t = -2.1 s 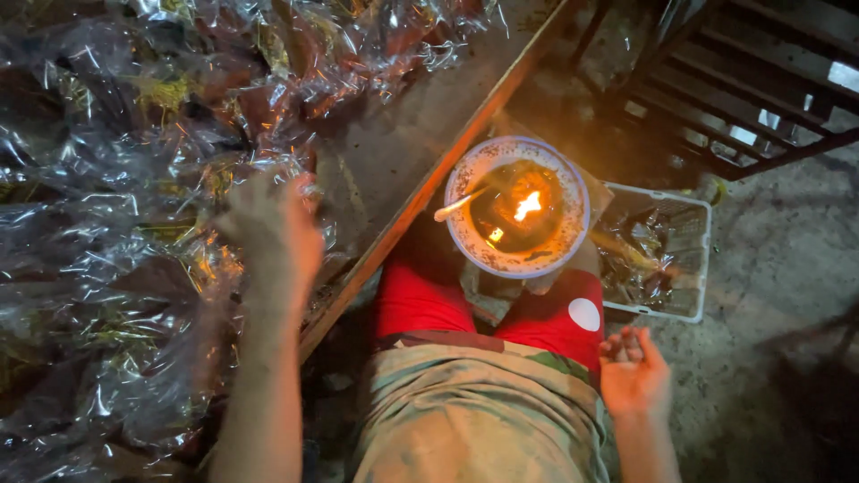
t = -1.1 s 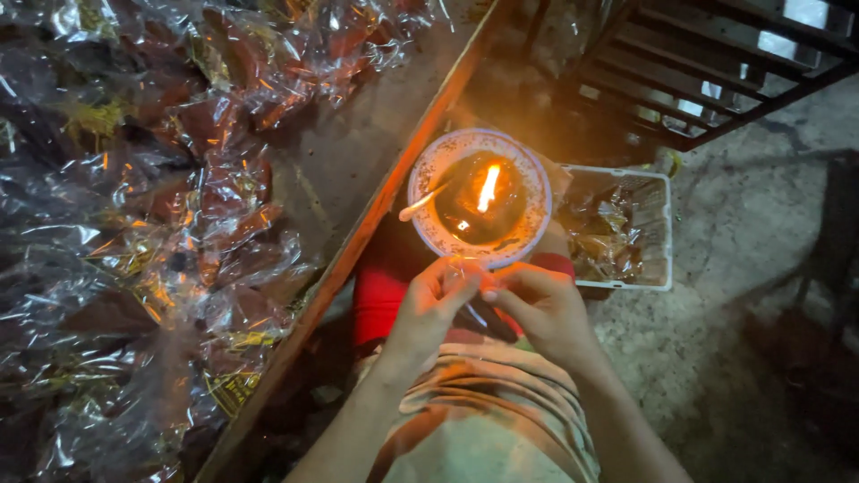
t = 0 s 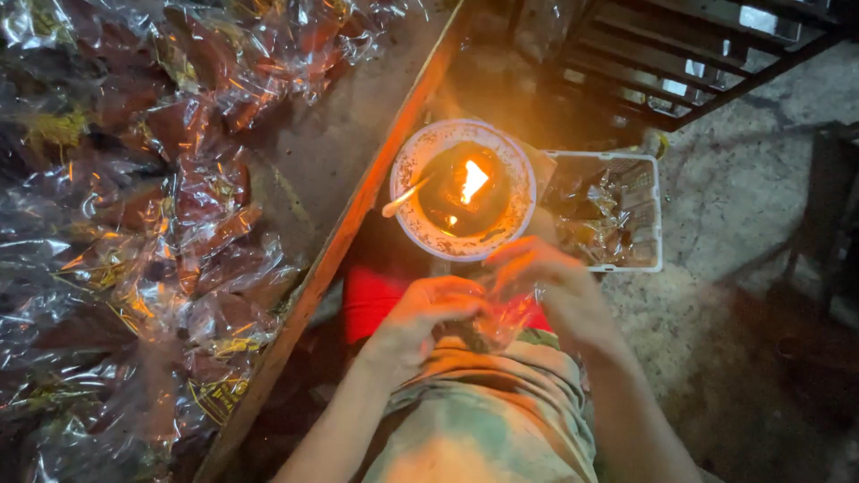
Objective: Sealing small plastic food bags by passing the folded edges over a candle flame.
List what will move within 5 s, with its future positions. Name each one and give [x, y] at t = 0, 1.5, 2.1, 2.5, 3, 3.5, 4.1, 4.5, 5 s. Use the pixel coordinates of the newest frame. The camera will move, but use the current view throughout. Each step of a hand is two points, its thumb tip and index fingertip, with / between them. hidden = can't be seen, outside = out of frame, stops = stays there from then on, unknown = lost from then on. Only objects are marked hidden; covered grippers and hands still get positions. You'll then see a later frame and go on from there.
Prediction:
small clear bag of brown food: [494, 319] [485, 290] [465, 258] [488, 280] [514, 331] hidden hidden hidden hidden
small clear bag of brown food: hidden hidden hidden hidden hidden [211, 188] [428, 260] [455, 282] [469, 314]
left hand: [482, 306]/[482, 294] [466, 301]/[476, 269] [468, 238]/[465, 262] [501, 302]/[494, 275] [488, 330]/[520, 278] [247, 224]/[234, 208] [433, 273]/[399, 233] [444, 293]/[434, 278] [473, 307]/[470, 300]
right hand: [532, 286]/[508, 302] [520, 270]/[513, 271] [559, 260]/[554, 255] [493, 256]/[500, 279] [506, 316]/[492, 314] [566, 278]/[550, 280] [441, 294]/[485, 221] [501, 250]/[475, 266] [512, 274]/[503, 284]

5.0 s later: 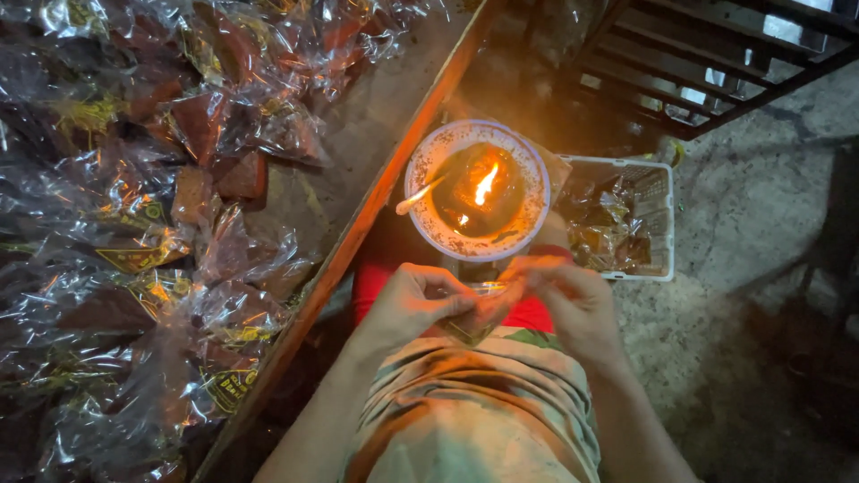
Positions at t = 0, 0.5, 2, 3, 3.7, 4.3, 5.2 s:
small clear bag of brown food: [479, 311] [472, 284] [503, 344] [470, 283] [482, 280] [496, 282] [501, 283]
left hand: [483, 305]/[480, 298] [489, 293]/[485, 290] [508, 345]/[507, 325] [509, 294]/[498, 276] [474, 277]/[469, 273] [496, 286]/[492, 263] [496, 321]/[502, 273]
right hand: [523, 273]/[513, 282] [490, 302]/[500, 306] [508, 287]/[512, 281] [521, 288]/[513, 297] [505, 280]/[518, 279] [511, 274]/[534, 289] [521, 262]/[527, 283]

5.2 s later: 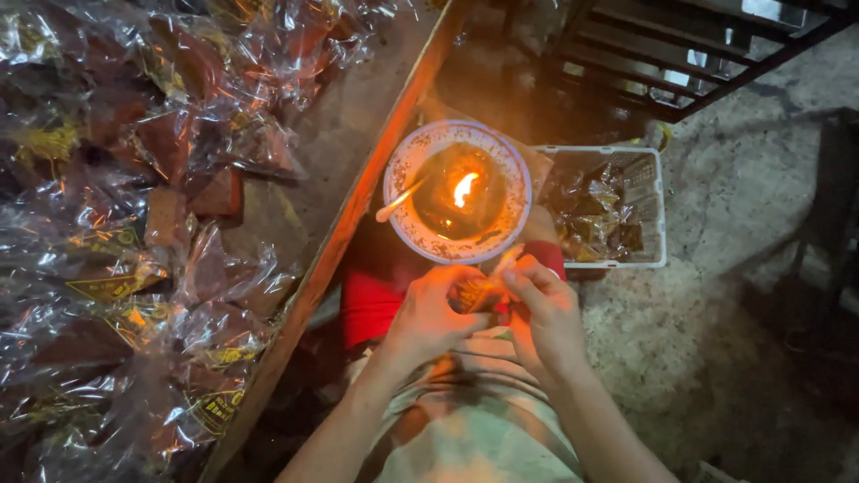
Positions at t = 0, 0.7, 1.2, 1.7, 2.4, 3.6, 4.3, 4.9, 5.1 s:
small clear bag of brown food: hidden hidden [173, 64] [379, 260] [468, 298] [454, 347] [445, 293] [462, 319] [484, 338]
left hand: [478, 328]/[482, 278] [352, 184]/[354, 173] [222, 104]/[205, 80] [342, 242]/[366, 219] [448, 295]/[462, 294] [442, 298]/[466, 303] [470, 315]/[463, 297] [479, 344]/[459, 314] [465, 348]/[457, 345]
right hand: [498, 267]/[505, 289] [611, 276]/[598, 281] [571, 285]/[565, 282] [461, 302]/[478, 250] [482, 332]/[495, 251] [480, 336]/[475, 339] [468, 313]/[469, 311] [470, 314]/[483, 288] [541, 272]/[545, 263]

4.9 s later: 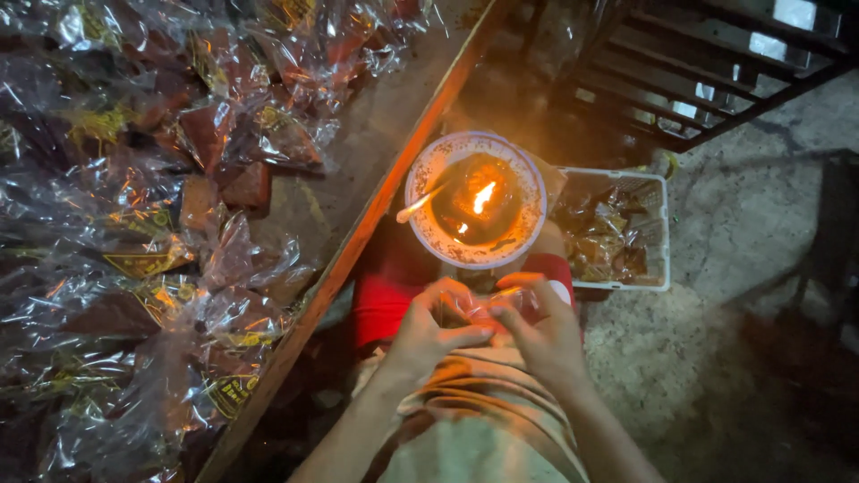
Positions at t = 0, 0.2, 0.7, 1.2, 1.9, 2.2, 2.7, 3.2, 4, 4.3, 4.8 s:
small clear bag of brown food: [483, 311] [505, 329] [498, 296] [484, 307] [483, 261] [478, 257] [485, 246] [493, 304] hidden hidden hidden
small clear bag of brown food: [290, 141] [290, 141] [290, 141] [290, 141] [290, 141] [290, 141] [290, 141] [290, 141] [316, 160] [314, 180] [466, 351]
left hand: [499, 336]/[479, 307] [486, 337]/[478, 335] [479, 315]/[472, 288] [464, 288]/[459, 296] [493, 262]/[492, 281] [493, 241]/[487, 261] [502, 277]/[486, 269] [484, 311]/[507, 273] [341, 165]/[302, 168] [328, 197]/[309, 175] [385, 309]/[477, 316]
right hand: [491, 307]/[504, 283] [564, 268]/[566, 261] [544, 283]/[562, 267] [524, 293]/[539, 306] [492, 250]/[491, 251] [479, 229]/[482, 230] [483, 222]/[487, 240] [492, 290]/[502, 302] [606, 304]/[592, 308] [582, 282]/[574, 283] [521, 318]/[498, 329]

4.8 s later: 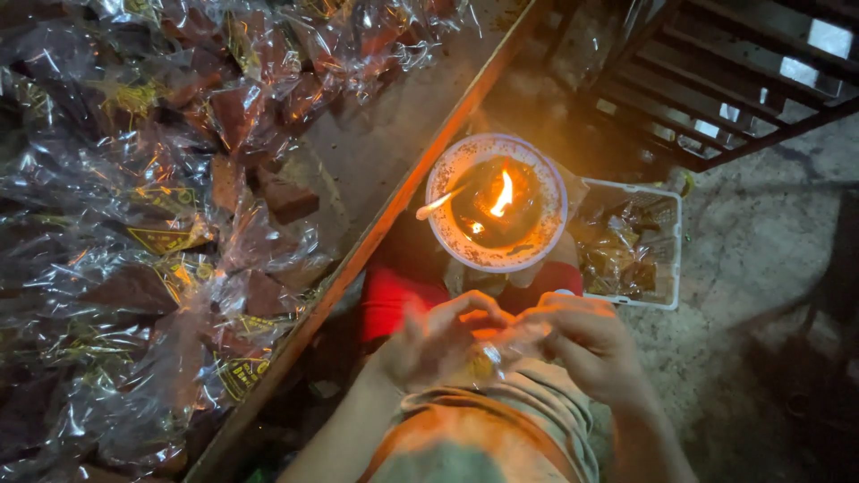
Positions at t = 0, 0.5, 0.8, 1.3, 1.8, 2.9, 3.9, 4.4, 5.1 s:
small clear bag of brown food: [486, 354] [523, 332] [523, 306] [522, 284] [518, 292] [502, 279] hidden hidden hidden
heap of clear food bags: [138, 196] [138, 196] [138, 196] [138, 196] [138, 196] [138, 196] [138, 196] [150, 142] [195, 154]
left hand: [407, 305]/[496, 319] [519, 320]/[527, 305] [496, 308]/[506, 290] [511, 296]/[506, 277] [523, 318]/[521, 273] [499, 306]/[498, 247] unknown
right hand: [540, 325]/[516, 335] [521, 302]/[524, 299] [519, 335]/[542, 279] [552, 286]/[550, 282] [531, 284]/[548, 302] [512, 270]/[519, 291] [640, 387]/[635, 388] [616, 383]/[609, 379] [593, 355]/[590, 346]

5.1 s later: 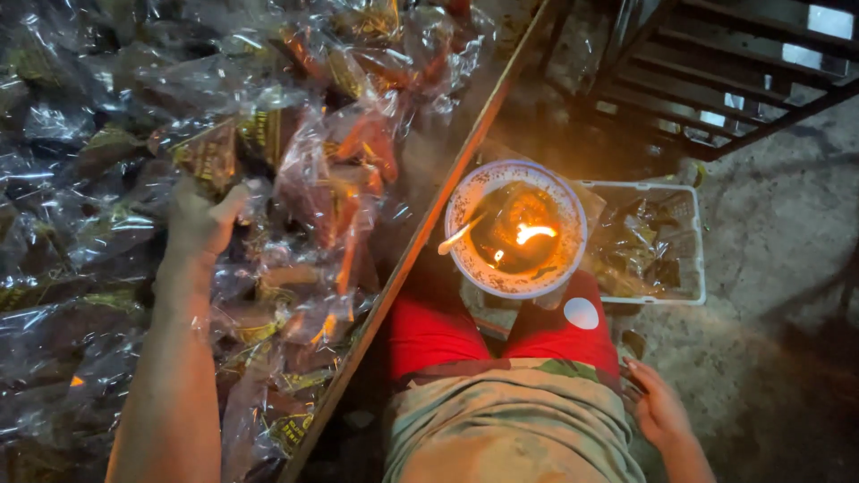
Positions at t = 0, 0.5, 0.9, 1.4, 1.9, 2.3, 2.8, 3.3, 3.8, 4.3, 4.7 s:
small clear bag of brown food: hidden hidden [369, 186] [253, 263] [529, 349] [541, 358] [554, 364] [550, 443] [550, 330] [532, 323] [524, 318]
clear food bag with yellow triangular label: [208, 154] [288, 169] [258, 164] stops
heap of clear food bags: [235, 235] [249, 256] [244, 249] stops
left hand: [242, 187]/[237, 189] [318, 195]/[269, 164] [407, 228]/[376, 191] [288, 255]/[224, 251] [535, 398]/[531, 303] [542, 320]/[531, 350] [551, 347]/[553, 350] [554, 400]/[558, 338] [512, 339]/[526, 337] [516, 314]/[506, 320] [499, 286]/[490, 304]
right hand: [631, 370]/[627, 361] [630, 373]/[626, 366] [629, 364]/[626, 363] [641, 346]/[641, 339] [540, 332]/[541, 318] [553, 365]/[562, 335] [556, 372]/[570, 357] [552, 400]/[556, 400] [572, 343]/[579, 324] [552, 332]/[568, 311] [564, 322]/[580, 291]

